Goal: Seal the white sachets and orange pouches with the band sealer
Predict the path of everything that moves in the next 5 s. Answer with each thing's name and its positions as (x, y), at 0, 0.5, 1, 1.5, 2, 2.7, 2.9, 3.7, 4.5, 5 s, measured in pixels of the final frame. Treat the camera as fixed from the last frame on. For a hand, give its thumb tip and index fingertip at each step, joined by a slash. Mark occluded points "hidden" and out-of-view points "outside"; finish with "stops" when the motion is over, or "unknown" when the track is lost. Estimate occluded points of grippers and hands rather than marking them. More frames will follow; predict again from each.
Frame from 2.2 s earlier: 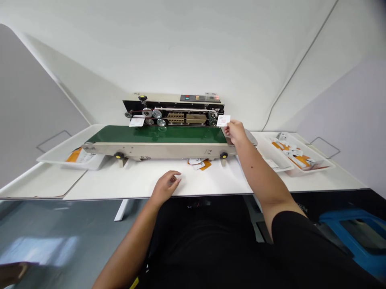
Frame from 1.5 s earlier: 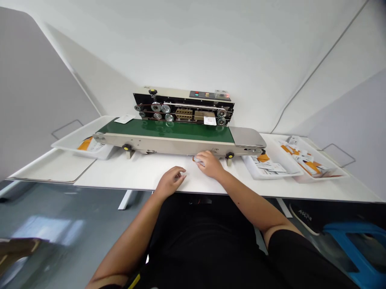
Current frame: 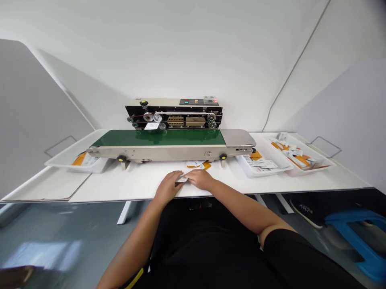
white sachet: (182, 178) (181, 173) (194, 142) (218, 126) (180, 126) stops
white sachet: hidden hidden (197, 169) (197, 169) (197, 169) (186, 169) (184, 172) (182, 179) (169, 177) (176, 180)
orange pouch: hidden hidden (191, 166) (191, 166) (191, 166) (190, 174) (189, 177) (187, 180) (186, 173) (186, 170)
left hand: (182, 182)/(184, 174) (176, 177)/(176, 181) (177, 179)/(179, 180) (178, 180)/(180, 181) (178, 180)/(180, 181) (180, 181)/(182, 182) (180, 181)/(182, 181) (181, 184)/(184, 176) (171, 177)/(171, 175) (172, 181)/(173, 182)
right hand: (189, 179)/(183, 179) (188, 171)/(189, 170) (197, 146)/(198, 146) (221, 125)/(222, 127) (214, 135)/(213, 130) (191, 175)/(187, 166) (192, 176)/(186, 171) (189, 178)/(185, 178) (194, 175)/(185, 171) (177, 181)/(175, 180)

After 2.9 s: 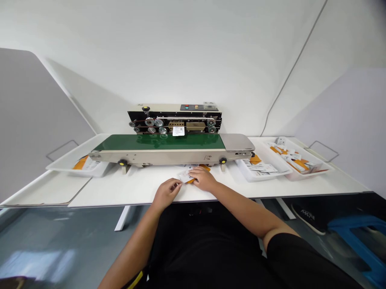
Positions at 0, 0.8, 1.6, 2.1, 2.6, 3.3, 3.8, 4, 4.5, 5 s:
white sachet: (185, 176) (183, 183) (170, 181) (177, 184) (215, 125) (210, 130) (190, 130) stops
orange pouch: (190, 181) (188, 184) (187, 177) (187, 174) (187, 174) (187, 174) (185, 176) (185, 176) (181, 180) (182, 179)
left hand: (181, 185)/(183, 185) (182, 188)/(184, 181) (172, 181)/(172, 179) (173, 185)/(174, 186) (168, 181)/(172, 182) (170, 181)/(172, 184) (170, 181)/(173, 184) (171, 181)/(173, 184) (180, 185)/(179, 175) (175, 182)/(178, 185)
right hand: (193, 180)/(187, 176) (190, 183)/(185, 182) (195, 180)/(186, 175) (178, 185)/(176, 185) (220, 127)/(220, 128) (212, 132)/(215, 132) (186, 180)/(181, 172) (182, 190)/(180, 177) (188, 181)/(180, 180) (187, 179)/(185, 179)

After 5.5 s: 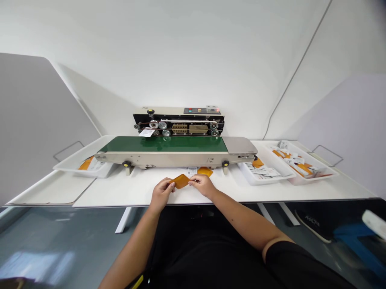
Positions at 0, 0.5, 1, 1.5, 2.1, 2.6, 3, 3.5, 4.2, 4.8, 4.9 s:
orange pouch: (181, 181) (182, 185) (182, 179) (194, 160) (215, 132) (127, 136) stops
white sachet: (191, 172) (191, 172) (191, 172) (191, 172) (191, 172) (190, 178) (185, 184) (186, 185) (182, 181) (187, 166) (196, 148)
white sachet: (201, 178) (201, 178) (201, 178) (201, 178) (201, 178) (195, 184) (188, 187) (190, 186) (201, 181) (195, 184) (195, 184)
left hand: (174, 183)/(176, 187) (176, 184)/(179, 187) (173, 182)/(177, 181) (180, 186)/(180, 176) (178, 186)/(180, 181) (180, 186)/(183, 184) (187, 190)/(187, 179) (182, 186)/(185, 186) (174, 182)/(176, 184) (182, 197)/(183, 184) (179, 194)/(178, 180)
right hand: (187, 182)/(188, 184) (191, 186)/(189, 186) (192, 178)/(190, 177) (199, 164)/(197, 159) (221, 132)/(223, 130) (189, 189)/(188, 174) (189, 188)/(187, 186) (194, 183)/(187, 180) (195, 182)/(193, 175) (190, 168)/(190, 167) (203, 152)/(204, 150)

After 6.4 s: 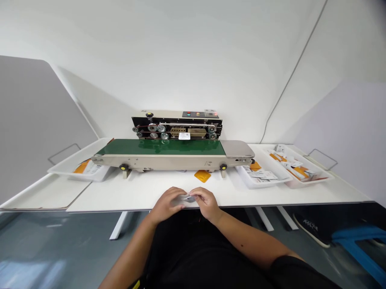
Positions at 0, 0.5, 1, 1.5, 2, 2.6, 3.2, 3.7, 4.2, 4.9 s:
white sachet: (188, 198) (182, 192) (180, 198) (179, 198) (182, 203) (180, 188) (218, 140) (213, 135) (182, 135) (182, 135)
left hand: (186, 206)/(188, 195) (176, 192)/(176, 194) (174, 191)/(174, 194) (175, 191)/(175, 192) (179, 196)/(177, 196) (174, 191)/(171, 193) (176, 194)/(177, 194) (176, 194)/(177, 195) (178, 194)/(179, 196) (188, 181)/(184, 170)
right hand: (194, 195)/(189, 195) (194, 193)/(190, 193) (190, 197)/(185, 195) (190, 197)/(186, 193) (190, 194)/(189, 194) (197, 181)/(193, 184) (223, 144)/(223, 144) (216, 139)/(215, 136) (196, 181)/(193, 175) (192, 184)/(197, 170)

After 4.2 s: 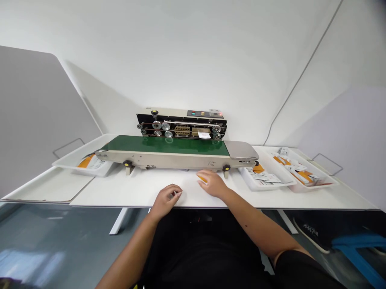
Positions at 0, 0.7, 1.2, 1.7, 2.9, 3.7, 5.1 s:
orange pouch: (203, 178) (200, 175) (198, 177) (198, 180) (198, 176) (199, 173) (223, 137)
white sachet: hidden hidden (192, 173) (193, 186) stops
left hand: (181, 193)/(182, 195) (190, 180)/(187, 169) (193, 174)/(191, 168) (199, 185)/(197, 184) (192, 173)/(192, 168) (194, 177)/(192, 174) (190, 176)/(192, 173)
right hand: (199, 181)/(196, 174) (194, 183)/(199, 170) (193, 179)/(196, 173) (201, 176)/(197, 174) (201, 175)/(201, 173) (200, 177)/(200, 176) (225, 138)/(229, 134)

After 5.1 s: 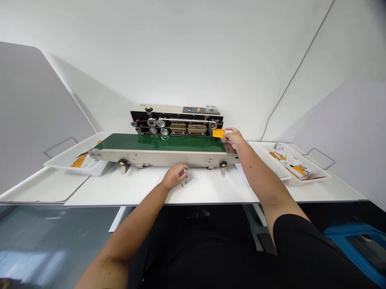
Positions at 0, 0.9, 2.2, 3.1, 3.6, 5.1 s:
orange pouch: (218, 133) (116, 135) (116, 135) (116, 135) (116, 135) hidden
white sachet: (189, 180) (190, 173) (193, 181) (212, 133) (196, 132) (196, 132)
left hand: (186, 173)/(189, 170) (187, 178)/(191, 174) (189, 174)/(186, 170) (190, 176)/(190, 171) (191, 180)/(188, 181) (191, 179)/(188, 181)
right hand: (222, 134)/(225, 130) (191, 174)/(190, 167) (195, 179)/(194, 177) (216, 133)/(218, 131) (261, 148)/(261, 145) (249, 170)/(245, 165)

